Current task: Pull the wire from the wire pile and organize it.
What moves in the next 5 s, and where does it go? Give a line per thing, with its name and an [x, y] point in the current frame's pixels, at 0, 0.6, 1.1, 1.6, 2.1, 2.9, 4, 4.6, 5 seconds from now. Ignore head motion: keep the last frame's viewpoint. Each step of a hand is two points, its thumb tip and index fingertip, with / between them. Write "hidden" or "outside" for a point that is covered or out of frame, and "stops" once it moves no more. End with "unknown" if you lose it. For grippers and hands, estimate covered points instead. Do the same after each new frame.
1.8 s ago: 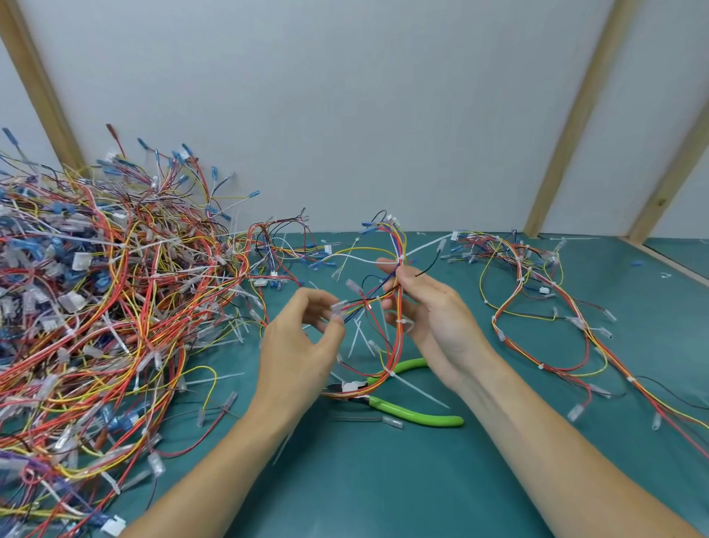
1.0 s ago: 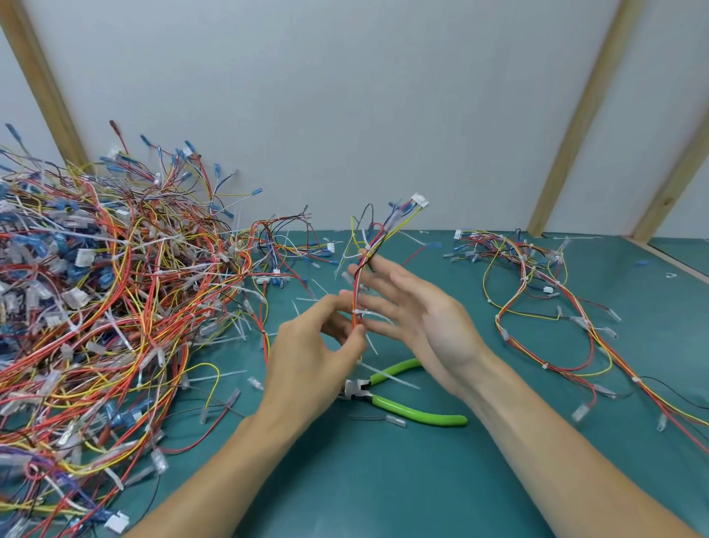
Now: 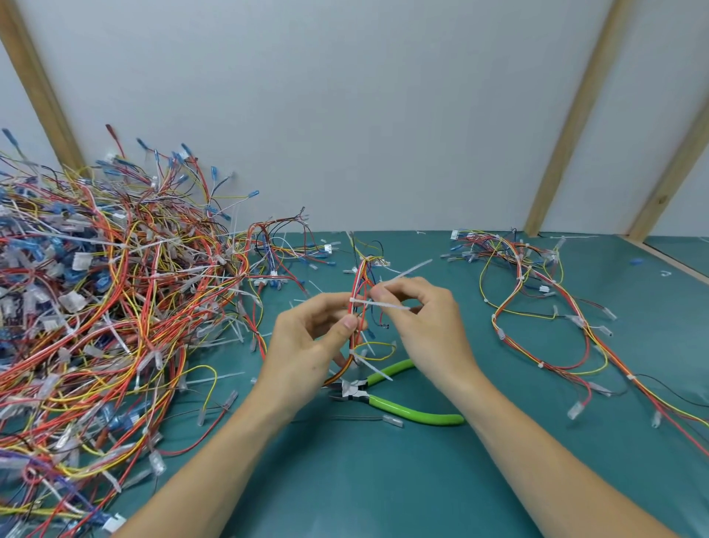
multicolored wire harness with zip ties: [358, 308] [333, 314] [390, 303] [370, 284] [375, 296] [384, 292] [386, 294] [387, 316] [408, 327]
left hand: [353, 319]/[361, 302] [327, 295]/[317, 286] [347, 322]/[356, 327] [334, 301]/[342, 309] [356, 321]/[349, 301] [353, 311]/[358, 316] [346, 314]/[353, 327] [304, 328]/[280, 351] [295, 332]/[304, 317]
right hand: [373, 289]/[369, 297] [332, 326]/[335, 329] [396, 277]/[385, 283] [380, 301]/[386, 293] [366, 296]/[352, 307] [362, 297]/[357, 309] [365, 289]/[358, 330] [497, 227]/[471, 250] [400, 287]/[399, 306]

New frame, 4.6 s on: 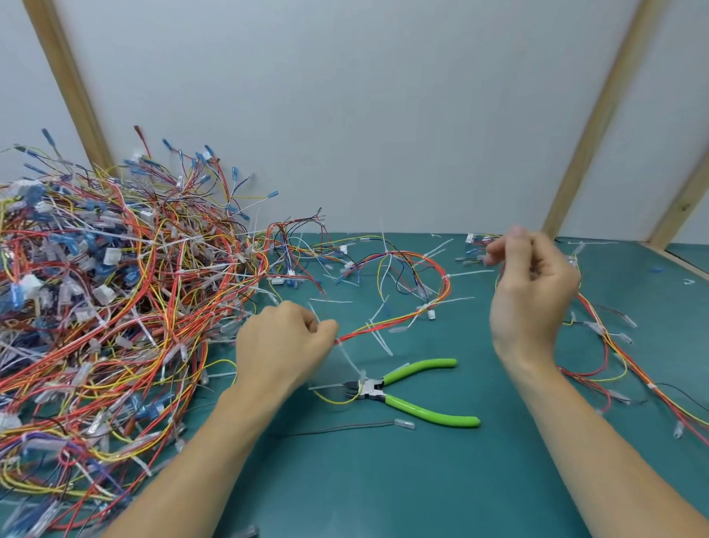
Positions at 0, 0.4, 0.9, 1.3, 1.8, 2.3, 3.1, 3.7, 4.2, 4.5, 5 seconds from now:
multicolored wire harness with zip ties: [404, 317] [425, 328] [348, 319] [363, 335] [389, 353] [426, 354] [459, 337] [460, 337] [434, 338] [431, 333] [439, 310]
left hand: [322, 326]/[298, 348] [314, 330]/[322, 316] [312, 258]/[344, 300] [339, 290]/[339, 274] [385, 321]/[391, 303] [304, 275]/[323, 265] [313, 271]/[320, 261] [290, 259]/[301, 260] [289, 285]/[297, 274] [267, 283]/[278, 270] [276, 277]/[298, 274]
right hand: [518, 231]/[491, 253] [417, 289]/[415, 308] [350, 314]/[332, 303] [364, 303]/[368, 308] [365, 299]/[365, 311] [380, 307]/[378, 315] [425, 279]/[417, 279] [432, 275]/[427, 270] [432, 313]/[428, 325] [475, 289]/[465, 257] [404, 383]/[394, 371]

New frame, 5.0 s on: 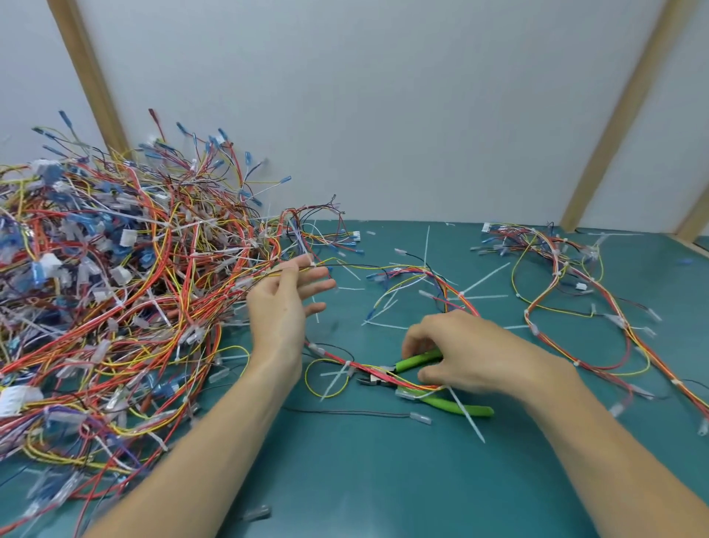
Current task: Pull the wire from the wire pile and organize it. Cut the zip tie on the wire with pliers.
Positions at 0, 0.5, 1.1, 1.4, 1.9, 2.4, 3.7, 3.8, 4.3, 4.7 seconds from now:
multicolored wire harness with zip ties: [454, 297] [410, 340] [428, 378] [443, 387] [457, 397] [461, 398] [455, 398] [459, 398] [462, 397] [454, 396]
green-handled cutting pliers: [412, 378] [410, 331] [421, 279] [406, 311] [446, 246] [423, 262] [425, 268] [417, 281] [415, 279] [398, 296]
left hand: [289, 261]/[311, 258] [299, 258]/[323, 261] [337, 281]/[357, 314] [293, 253]/[326, 269] [379, 312]/[400, 323] [348, 285]/[370, 283] [377, 304]/[392, 317] [368, 294]/[386, 306] [332, 267]/[361, 314] [361, 296]/[360, 295]
right hand: [417, 371]/[407, 359] [420, 315]/[424, 311] [437, 279]/[434, 269] [420, 304]/[412, 299] [447, 247]/[443, 264] [398, 281]/[417, 265] [401, 284]/[405, 269] [399, 295]/[404, 287] [390, 292]/[405, 285] [381, 310]/[393, 297]

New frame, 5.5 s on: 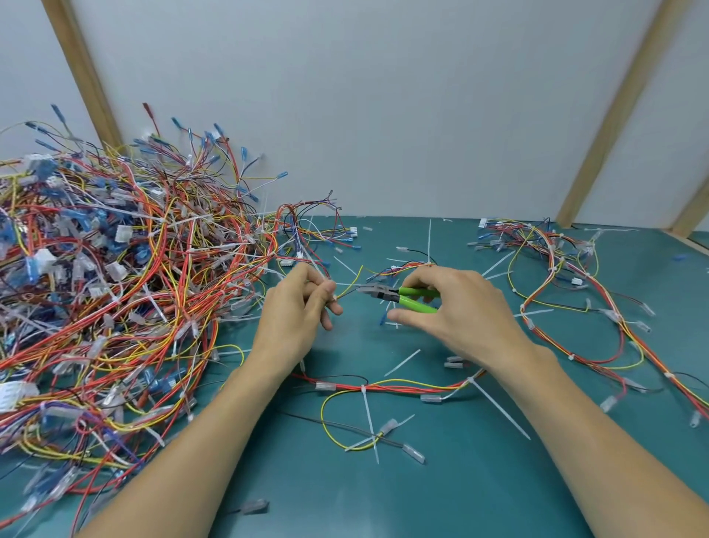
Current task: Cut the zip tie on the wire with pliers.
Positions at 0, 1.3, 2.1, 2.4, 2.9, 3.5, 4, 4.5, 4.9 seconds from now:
green-handled cutting pliers: [405, 296] [400, 306] [400, 313] [403, 305] [410, 282] [407, 283] [417, 277] [460, 251] [431, 269]
left hand: [328, 282]/[328, 294] [354, 283]/[356, 288] [355, 287]/[354, 293] [341, 272]/[339, 285] [325, 272]/[326, 282] [346, 283]/[351, 307] [360, 285]/[360, 289] [332, 293]/[330, 290] [395, 405]/[385, 381]
right hand: [385, 312]/[408, 297] [380, 317]/[398, 301] [388, 320]/[410, 313] [397, 315]/[412, 311] [397, 298]/[387, 289] [386, 307]/[367, 282] [398, 302]/[379, 276] [435, 272]/[425, 257] [412, 289]/[404, 281]

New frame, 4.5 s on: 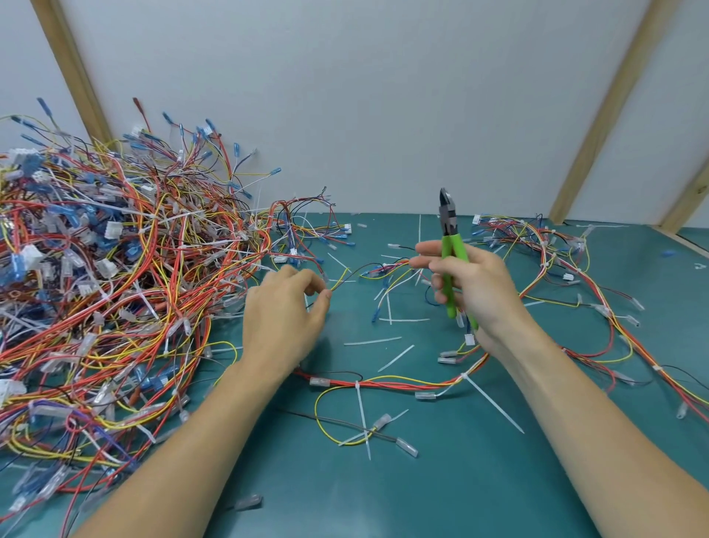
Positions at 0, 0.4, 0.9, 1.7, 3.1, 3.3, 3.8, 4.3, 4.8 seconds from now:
multicolored wire harness with zip ties: [449, 383] [448, 382] [374, 307] [388, 301] [380, 292] [379, 293] [382, 295] [381, 292] [402, 317]
green-handled cutting pliers: [453, 246] [425, 265] [394, 298] [416, 282] [407, 295] [408, 296] [409, 297] [414, 286] [450, 258]
left hand: [326, 289]/[324, 286] [389, 400]/[379, 376] [365, 311]/[356, 302] [371, 306]/[365, 316] [360, 290]/[355, 294] [359, 290]/[354, 293] [361, 289]/[356, 294] [361, 288]/[357, 293] [345, 295]/[350, 294]
right hand: [429, 267]/[418, 253] [406, 285]/[397, 277] [378, 318]/[385, 311] [398, 305]/[393, 304] [387, 304]/[406, 300] [387, 304]/[404, 302] [387, 304]/[410, 308] [391, 290]/[417, 306] [437, 258]/[421, 271]

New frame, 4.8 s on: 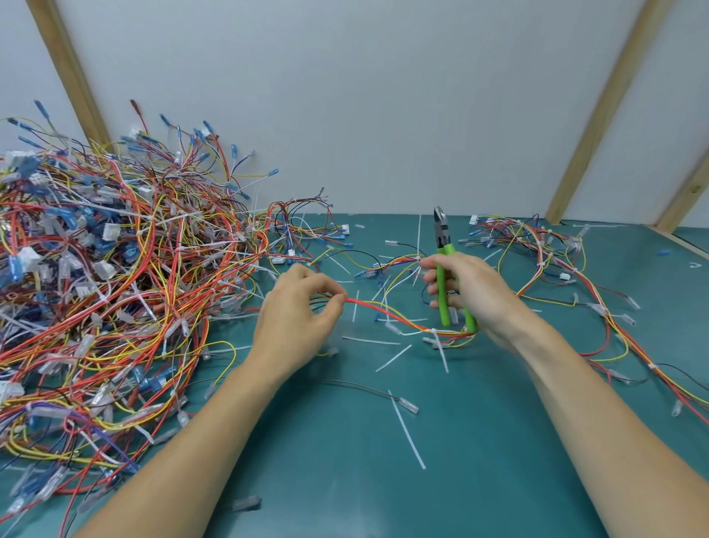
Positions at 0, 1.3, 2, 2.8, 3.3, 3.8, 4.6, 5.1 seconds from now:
multicolored wire harness with zip ties: [399, 317] [427, 359] [442, 348] [373, 296] [379, 303] [377, 309] [367, 311] [365, 315]
green-handled cutting pliers: [446, 258] [419, 267] [466, 233] [408, 280] [411, 277] [405, 282] [414, 298] [406, 304]
left hand: [342, 295]/[347, 295] [391, 286]/[415, 294] [436, 362]/[432, 349] [352, 282]/[355, 297] [361, 295]/[358, 304] [353, 299]/[355, 315] [352, 288]/[353, 296] [358, 290]/[358, 294]
right hand: [434, 258]/[419, 271] [394, 247]/[366, 305] [448, 222]/[427, 262] [393, 294]/[394, 302] [397, 292]/[415, 282] [382, 286]/[399, 282] [398, 311]/[416, 295] [389, 317]/[407, 297]

